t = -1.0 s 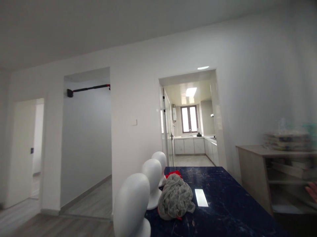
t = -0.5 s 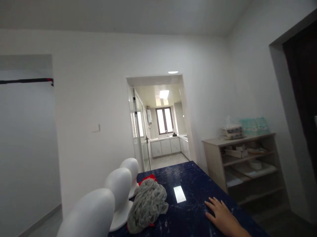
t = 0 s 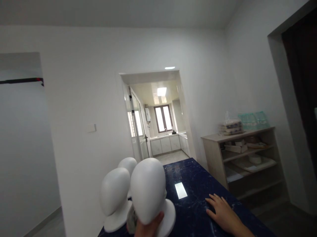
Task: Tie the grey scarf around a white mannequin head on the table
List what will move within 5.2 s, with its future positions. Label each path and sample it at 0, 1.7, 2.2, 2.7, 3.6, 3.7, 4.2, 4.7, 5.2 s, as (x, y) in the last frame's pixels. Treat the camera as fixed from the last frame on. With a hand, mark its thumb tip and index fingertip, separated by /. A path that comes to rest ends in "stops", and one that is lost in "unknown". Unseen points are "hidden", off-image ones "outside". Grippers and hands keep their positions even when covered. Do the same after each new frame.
grey scarf: (132, 221) (132, 221) hidden hidden hidden hidden hidden (210, 199) (226, 186)
right hand: (207, 209)/(206, 199) (207, 211)/(206, 200) (206, 210)/(205, 200) (208, 205)/(206, 199) (166, 157)/(166, 160) (161, 155)/(162, 156) (154, 186)/(143, 164) (188, 144)/(189, 144) (213, 168)/(213, 162)

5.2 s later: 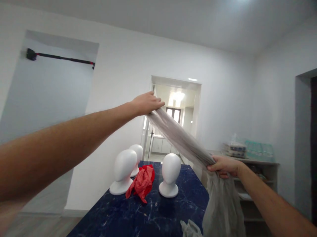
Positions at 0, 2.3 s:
grey scarf: (213, 174) (167, 216)
left hand: (153, 108)/(161, 110) (128, 214)/(133, 203)
right hand: (208, 170)/(209, 167) (206, 211)/(198, 204)

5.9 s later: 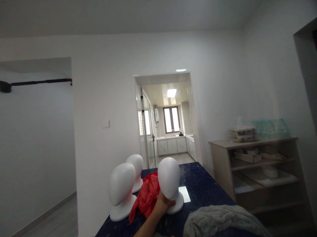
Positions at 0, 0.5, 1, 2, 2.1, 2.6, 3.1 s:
grey scarf: (220, 221) (214, 223) (212, 230) outside outside outside outside
left hand: (174, 203)/(168, 187) outside/(170, 218) (153, 233)/(156, 228) (151, 230)/(152, 229) (153, 229)/(153, 229) outside (156, 193)/(159, 201)

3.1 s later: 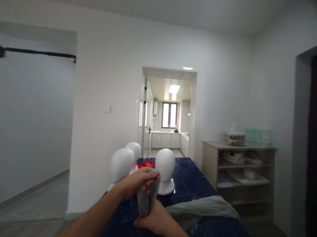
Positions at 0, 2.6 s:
grey scarf: (186, 211) (189, 192)
left hand: (159, 173)/(160, 179) (166, 193)/(169, 187)
right hand: (138, 225)/(141, 206) (169, 183)/(171, 186)

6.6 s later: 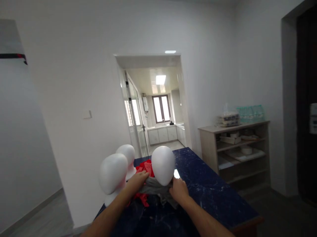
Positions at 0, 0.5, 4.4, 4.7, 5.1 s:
white mannequin head: (163, 169) (163, 169) hidden (194, 131) (181, 147)
grey scarf: (158, 189) (152, 189) hidden (203, 154) (196, 162)

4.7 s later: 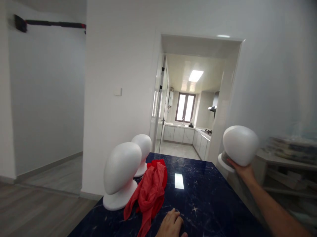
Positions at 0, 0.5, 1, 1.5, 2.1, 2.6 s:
white mannequin head: (239, 148) (208, 162) stops
grey scarf: (244, 188) (226, 192) (219, 186) stops
left hand: outside/(186, 226) (186, 235)/(184, 226) (184, 235)/(184, 223) (183, 236)/(184, 222) (183, 231)/(183, 215) (184, 228)/(184, 224)
right hand: (228, 159)/(238, 156) (202, 171)/(211, 167) (211, 191)/(219, 184) (215, 219)/(212, 208) (175, 193)/(173, 187) (174, 159)/(170, 161)

